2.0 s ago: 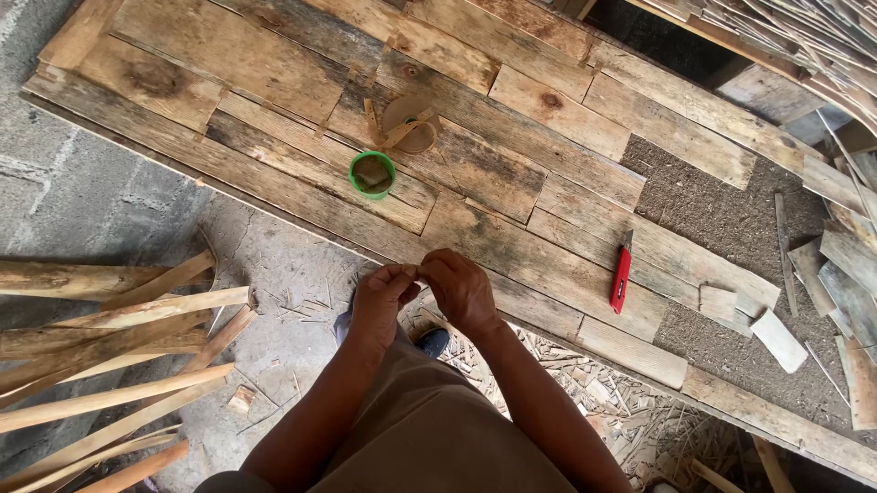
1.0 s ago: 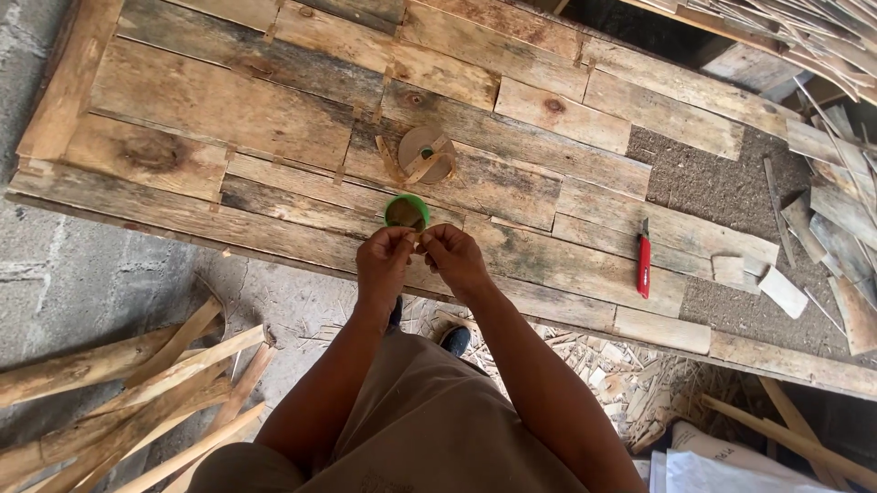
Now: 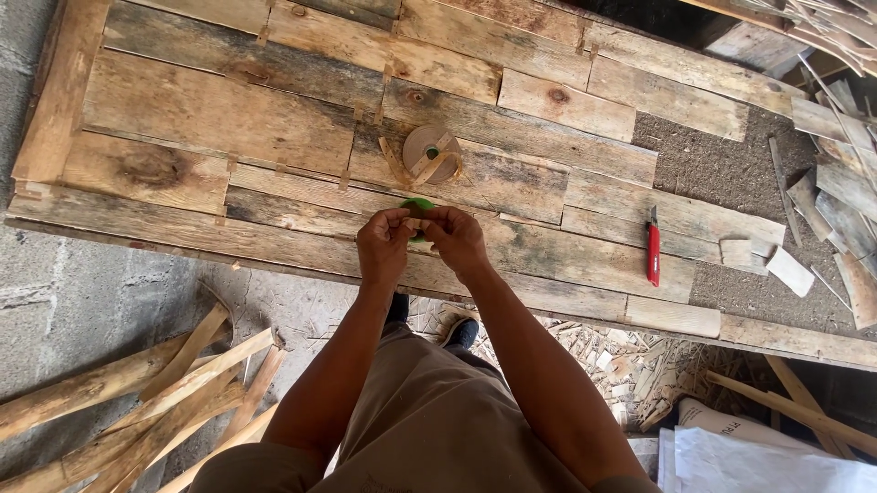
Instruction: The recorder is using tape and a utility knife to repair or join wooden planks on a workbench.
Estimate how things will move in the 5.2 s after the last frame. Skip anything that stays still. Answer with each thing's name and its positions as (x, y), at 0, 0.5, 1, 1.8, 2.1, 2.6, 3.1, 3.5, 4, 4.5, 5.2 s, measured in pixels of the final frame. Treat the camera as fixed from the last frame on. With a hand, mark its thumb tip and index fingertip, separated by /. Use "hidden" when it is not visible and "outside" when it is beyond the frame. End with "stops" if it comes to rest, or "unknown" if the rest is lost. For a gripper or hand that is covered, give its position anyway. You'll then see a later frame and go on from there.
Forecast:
short strip of brown paper tape: (417, 223) (415, 221) (413, 218) (425, 222) (423, 222) (423, 224) (417, 221) (414, 220) (407, 221) (433, 244) (578, 250)
left hand: (412, 220)/(410, 211) (407, 212)/(407, 208) (407, 214)/(401, 207) (413, 218)/(375, 210) (397, 210)/(377, 209) (417, 213)/(378, 210) (410, 219)/(391, 193) (405, 217)/(384, 193) (404, 217)/(388, 202) (425, 245)/(403, 234) (539, 282)/(538, 264)
right hand: (424, 223)/(425, 219) (421, 219)/(418, 217) (421, 219)/(425, 215) (428, 226)/(440, 214) (436, 228)/(447, 218) (432, 228)/(446, 218) (432, 221)/(446, 208) (442, 236)/(431, 204) (425, 263)/(421, 213) (445, 245)/(449, 239) (578, 248)/(577, 251)

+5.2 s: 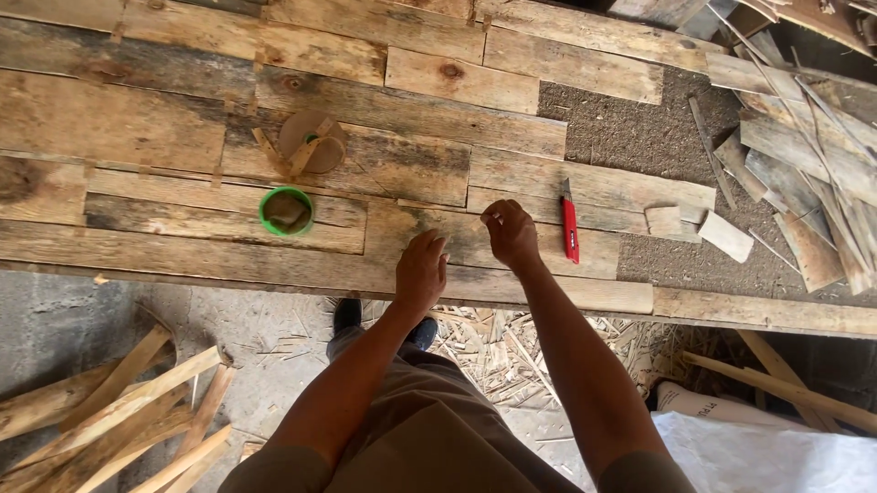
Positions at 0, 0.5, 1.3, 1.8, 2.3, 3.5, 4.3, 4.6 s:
short strip of brown paper tape: (488, 216) (486, 201) (694, 214) (675, 204) (713, 214) (622, 152) (621, 153) (598, 128)
small square wood offcut: (663, 220) (663, 220) (663, 220) (666, 213) (698, 217) (707, 220) stops
pale rectangular wood offcut: (725, 237) (725, 237) (725, 237) (725, 237) (746, 227) (751, 218) stops
left hand: (447, 255)/(444, 235) (469, 234)/(457, 200) (482, 236)/(478, 202) stops
right hand: (486, 214)/(488, 218) (490, 199)/(489, 200) (649, 230)/(700, 209) (629, 221)/(682, 198) (669, 222)/(713, 208) (613, 176)/(624, 155) (616, 177)/(628, 156) (574, 173)/(599, 133)

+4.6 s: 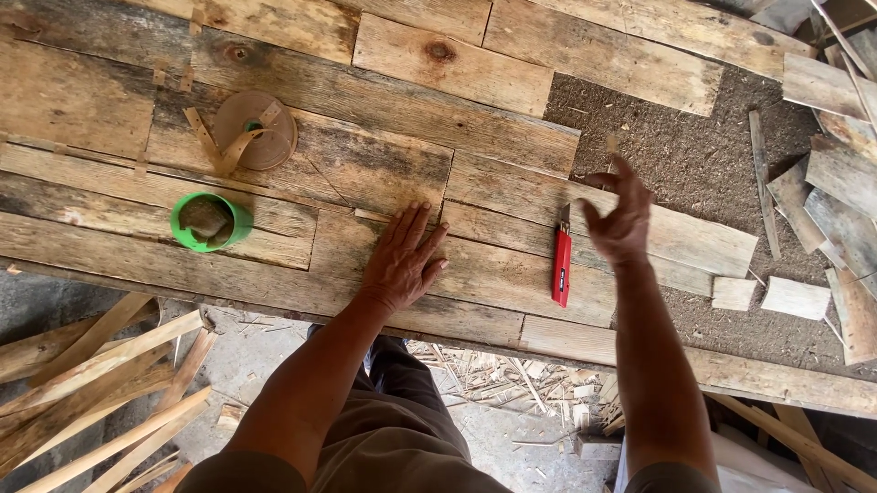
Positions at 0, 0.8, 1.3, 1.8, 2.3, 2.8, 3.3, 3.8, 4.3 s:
red utility knife: (562, 262) (562, 262) (562, 262) (562, 262) (562, 251) (459, 277) (440, 262) (435, 258) (431, 256)
short strip of brown paper tape: (612, 145) (534, 153) (586, 154) (627, 243) (588, 235) (491, 251) (468, 233) (463, 232) (460, 231)
left hand: (449, 261)/(447, 218) (448, 261)/(447, 219) (449, 260)/(429, 214) (449, 262)/(430, 216) (443, 257)/(429, 229) (433, 249)/(430, 223) (408, 247)/(433, 230) (407, 245)/(432, 226) (402, 241)/(432, 223)
right hand: (574, 196)/(611, 152) (528, 227)/(537, 159) (549, 208)/(581, 160) (588, 260)/(630, 244) (557, 257)/(589, 243) (462, 287)/(490, 263) (441, 280)/(466, 248) (441, 276)/(461, 246) (437, 275)/(458, 248)

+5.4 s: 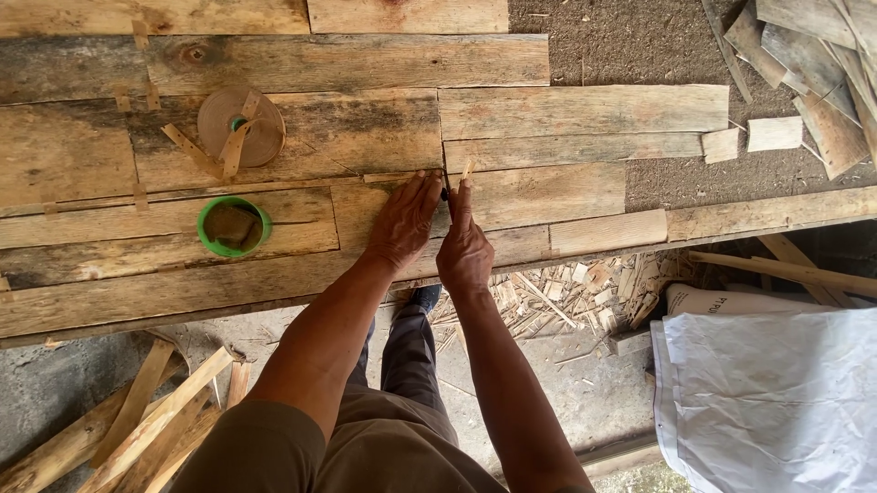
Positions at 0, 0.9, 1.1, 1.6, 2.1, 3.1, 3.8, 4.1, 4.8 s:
red utility knife: (451, 204) (450, 205) (450, 205) (450, 202) (452, 200) (451, 202) (450, 198) (450, 198) (479, 211)
short strip of brown paper tape: (467, 170) (464, 168) (465, 168) (457, 180) (471, 163) (468, 165) (463, 159) (460, 166) (502, 183)
right hand: (462, 230)/(473, 184) (465, 228)/(472, 179) (468, 229)/(474, 177) (472, 228)/(471, 177) (470, 223)/(478, 173) (468, 226)/(474, 176) (471, 228)/(473, 165) (469, 219)/(469, 170) (481, 227)/(507, 195)

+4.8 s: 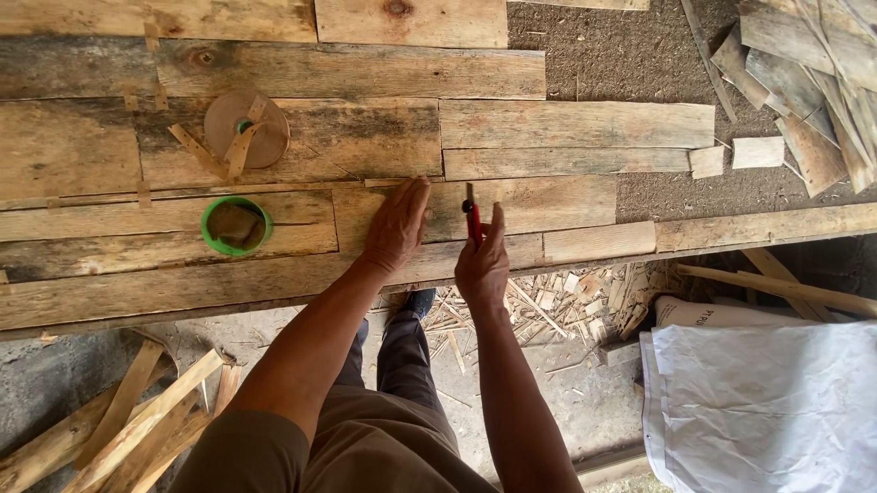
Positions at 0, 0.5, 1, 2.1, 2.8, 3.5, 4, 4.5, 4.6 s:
red utility knife: (474, 223) (501, 205) stops
short strip of brown paper tape: (497, 196) (529, 190) (535, 187) (492, 196) (487, 220) (482, 214) (493, 232) (499, 231) (498, 220)
thin narrow wood sliver: (400, 181) (400, 181) (402, 184) (445, 223) (465, 251) (462, 253) (466, 252) (443, 233) (450, 237)
left hand: (417, 206)/(426, 179) (360, 187)/(366, 164) (365, 193)/(374, 185) (405, 210)/(407, 208) (458, 253)/(462, 244) (434, 243)/(452, 228) (452, 244)/(453, 249) (436, 230)/(441, 227) (441, 235)/(444, 226)
right hand: (476, 239)/(502, 208) (505, 220)/(533, 197) (500, 228)/(540, 194) (489, 225)/(497, 197) (483, 237)/(492, 216) (467, 242)/(486, 216) (486, 241)/(488, 228) (479, 274)/(492, 242) (480, 257)/(497, 228)

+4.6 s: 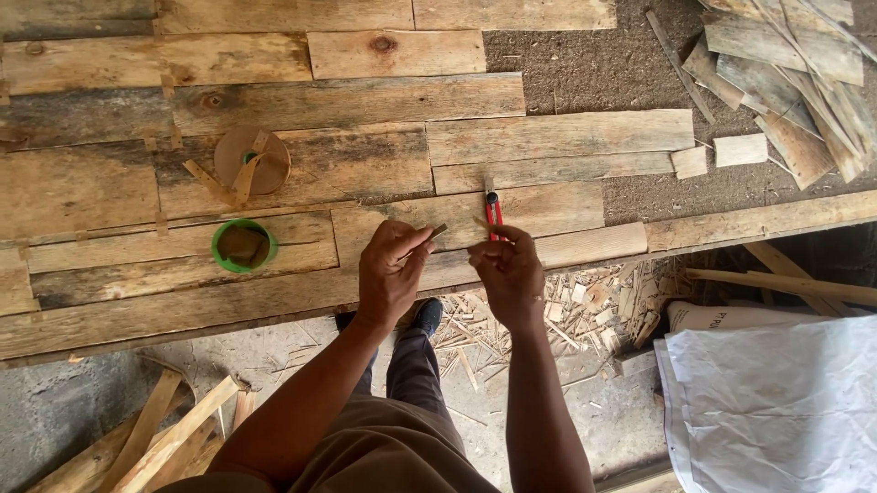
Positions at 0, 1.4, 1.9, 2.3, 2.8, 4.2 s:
short strip of brown paper tape: (484, 225) (476, 200) (453, 179) (449, 181) (447, 182) (543, 168)
thin narrow wood sliver: (432, 234) (417, 223) (393, 196) (394, 196) (396, 195) (401, 192)
left hand: (430, 241)/(433, 233) (387, 232)/(380, 220) (373, 231)/(356, 206) (372, 229)/(357, 200) (369, 230)/(359, 200) (437, 222)/(418, 193)
right hand: (470, 260)/(483, 232) (459, 217)/(482, 206) (434, 190)/(457, 180) (432, 192)/(453, 183) (444, 204)/(454, 185) (530, 198)/(544, 173)

